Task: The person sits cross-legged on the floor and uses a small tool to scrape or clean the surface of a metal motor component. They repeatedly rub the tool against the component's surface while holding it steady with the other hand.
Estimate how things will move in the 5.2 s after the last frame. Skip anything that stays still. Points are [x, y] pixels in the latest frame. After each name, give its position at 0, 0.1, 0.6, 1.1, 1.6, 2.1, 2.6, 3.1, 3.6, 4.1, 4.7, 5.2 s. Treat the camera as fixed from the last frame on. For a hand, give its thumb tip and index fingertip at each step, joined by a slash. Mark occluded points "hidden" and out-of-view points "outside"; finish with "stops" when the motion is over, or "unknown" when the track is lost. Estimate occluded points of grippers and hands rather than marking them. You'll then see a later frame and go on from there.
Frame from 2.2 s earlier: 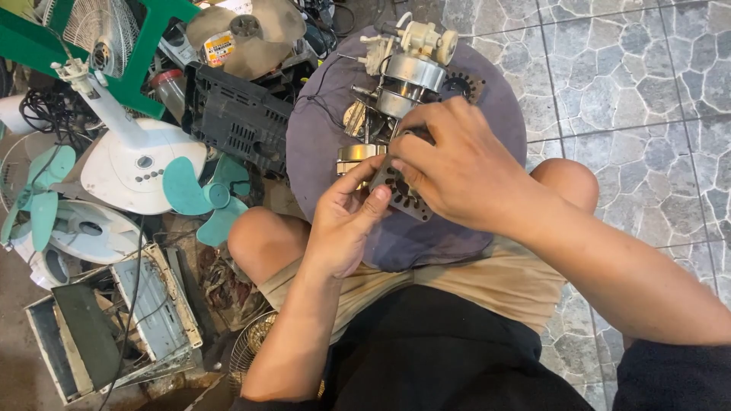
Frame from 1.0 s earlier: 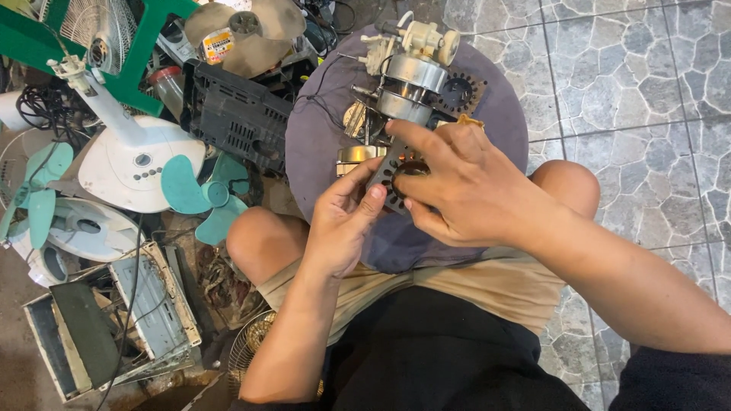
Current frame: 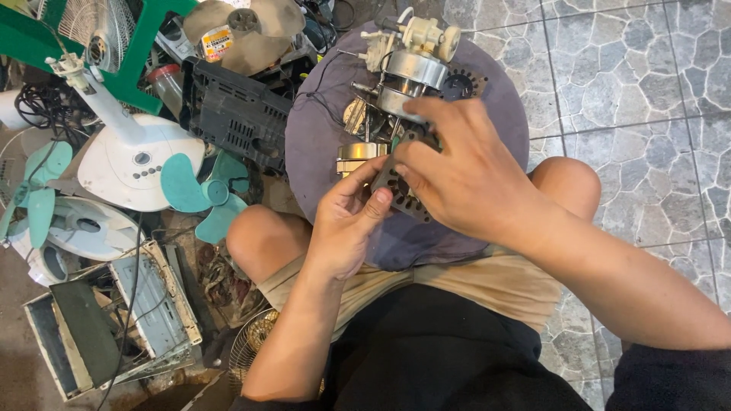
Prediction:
small thin green tool: [396, 142] [396, 140] [393, 170] [394, 170] [395, 170] hidden hidden hidden [393, 165] hidden hidden hidden
left hand: [387, 194]/[385, 159] [387, 192]/[386, 159] [377, 184]/[375, 159] [377, 184]/[378, 155] [378, 187]/[375, 157] [385, 189]/[379, 155] [384, 191]/[379, 156] [393, 191]/[386, 160] [376, 181]/[371, 157] [380, 185]/[381, 155] [382, 189]/[378, 157] [388, 191]/[385, 157]
right hand: [400, 164]/[409, 155] [400, 165]/[408, 155] [410, 178]/[401, 177] [407, 198]/[411, 193] [407, 190]/[410, 183] [393, 185]/[410, 185] [394, 167]/[401, 160] [397, 164]/[405, 153] [410, 178]/[406, 176] [409, 197]/[413, 190] [398, 190]/[405, 181] [398, 166]/[409, 156]

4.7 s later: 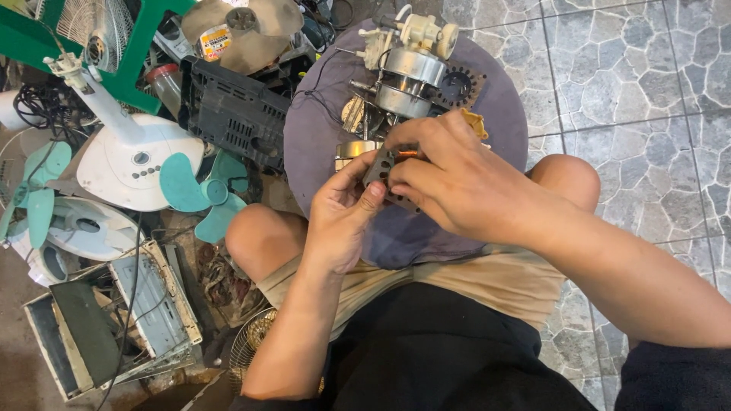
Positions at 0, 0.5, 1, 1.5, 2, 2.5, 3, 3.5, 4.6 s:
small thin green tool: hidden hidden [395, 140] [391, 162] [392, 166] [394, 169] [394, 154] [395, 138] hidden
right hand: [397, 188]/[404, 180] [396, 164]/[407, 154] [408, 166]/[404, 157] [411, 177]/[402, 172] [405, 192]/[411, 188] [408, 187]/[410, 180] [398, 166]/[403, 159] [407, 162]/[401, 160] [400, 189]/[406, 180]

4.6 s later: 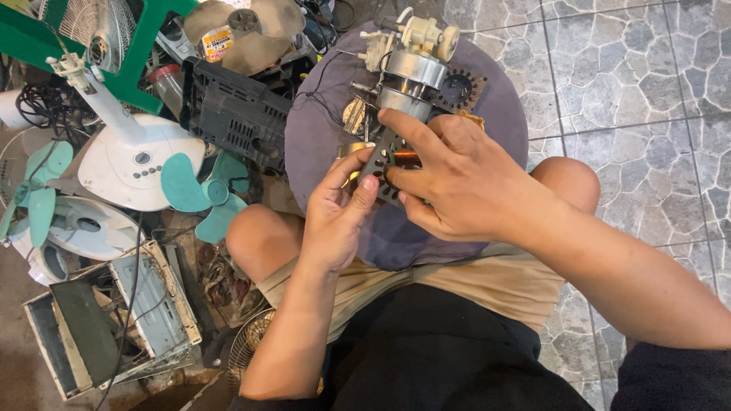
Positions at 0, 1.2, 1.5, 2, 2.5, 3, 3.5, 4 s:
grey slotted metal stator core: [392, 170] [405, 179] [400, 179] [390, 172] [392, 175] [394, 172] stops
left hand: [372, 179]/[373, 152] [383, 189]/[381, 156] [387, 185]/[380, 160] [372, 181]/[365, 155] [375, 185]/[373, 155] [376, 184]/[373, 153] [383, 186]/[378, 154] [383, 185]/[380, 154]
right hand: [401, 190]/[407, 181] [397, 153]/[406, 143] [394, 161]/[401, 153] [413, 185]/[400, 178] [396, 196]/[410, 189] [398, 180]/[412, 179] [398, 176]/[405, 167] [398, 178]/[405, 169]

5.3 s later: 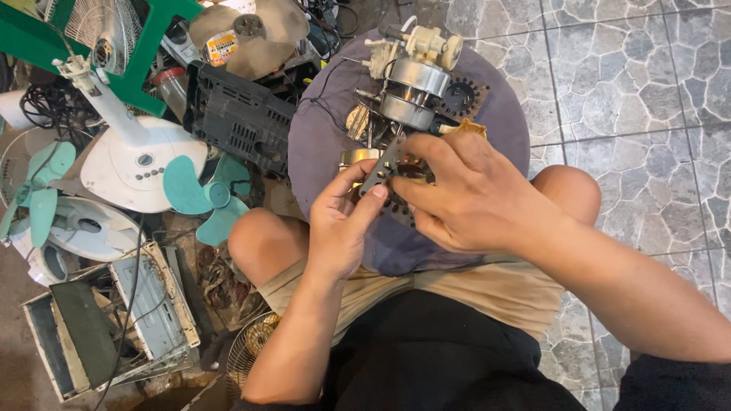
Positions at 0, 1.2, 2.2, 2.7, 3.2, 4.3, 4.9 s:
grey slotted metal stator core: [397, 183] [403, 177] [410, 185] [404, 185] [398, 181] [409, 183] [411, 191]
left hand: [381, 189]/[377, 163] [381, 189]/[380, 161] [388, 196]/[386, 165] [389, 191]/[383, 168] [379, 189]/[376, 162] [390, 195]/[386, 165] [399, 200]/[392, 168]
right hand: [416, 196]/[401, 185] [409, 186]/[419, 178] [404, 170]/[413, 160] [415, 186]/[407, 167] [407, 206]/[406, 184] [404, 173]/[411, 163] [407, 167]/[410, 161]

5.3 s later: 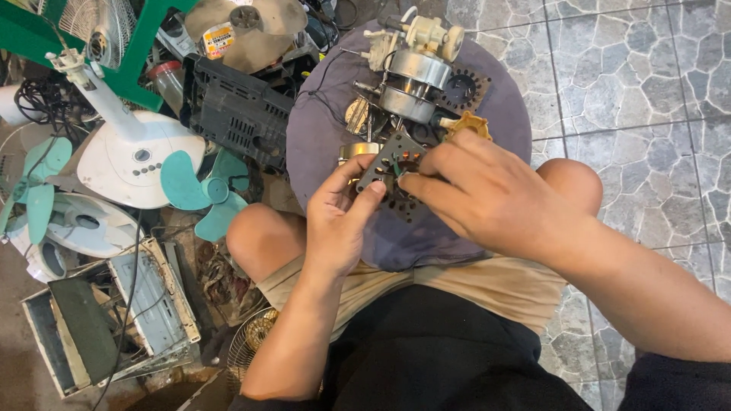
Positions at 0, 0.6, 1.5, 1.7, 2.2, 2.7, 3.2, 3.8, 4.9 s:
small thin green tool: [396, 169] hidden hidden [400, 141] [397, 147] [396, 168] hidden hidden [397, 147]
left hand: [379, 184]/[374, 157] [381, 186]/[382, 157] [388, 190]/[384, 157] [393, 193]/[388, 159] [391, 192]/[383, 167] [380, 186]/[372, 163] [383, 187]/[382, 159] [386, 186]/[380, 158] [397, 189]/[392, 162]
right hand: [422, 181]/[408, 179] [404, 200]/[414, 187] [404, 172]/[408, 166] [409, 155]/[416, 155] [401, 168]/[406, 157] [420, 195]/[402, 181] [398, 207]/[415, 185] [405, 186]/[407, 176] [412, 161]/[412, 152]

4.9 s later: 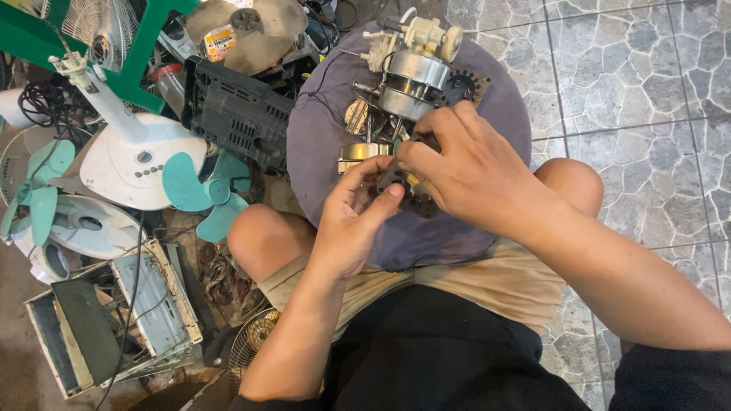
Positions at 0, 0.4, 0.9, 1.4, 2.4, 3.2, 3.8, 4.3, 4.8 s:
grey slotted metal stator core: [410, 179] [411, 184] [398, 176] [400, 174] [413, 179] [433, 181] [427, 183] [417, 168] [421, 172]
small thin green tool: [397, 146] [397, 146] hidden hidden [398, 145] [424, 174] hidden hidden hidden
left hand: [397, 189]/[392, 161] [397, 188]/[394, 165] [385, 184]/[384, 160] [385, 187]/[382, 159] [394, 193]/[388, 161] [411, 184]/[408, 152] [417, 180]/[404, 142] [405, 173]/[398, 142] [407, 182]/[404, 150]
right hand: [412, 161]/[411, 152] [413, 157]/[410, 158] [411, 205]/[407, 178] [409, 192]/[420, 180] [408, 158]/[415, 148] [421, 152]/[424, 144] [418, 142]/[427, 140] [436, 151]/[431, 150] [444, 174]/[432, 174]

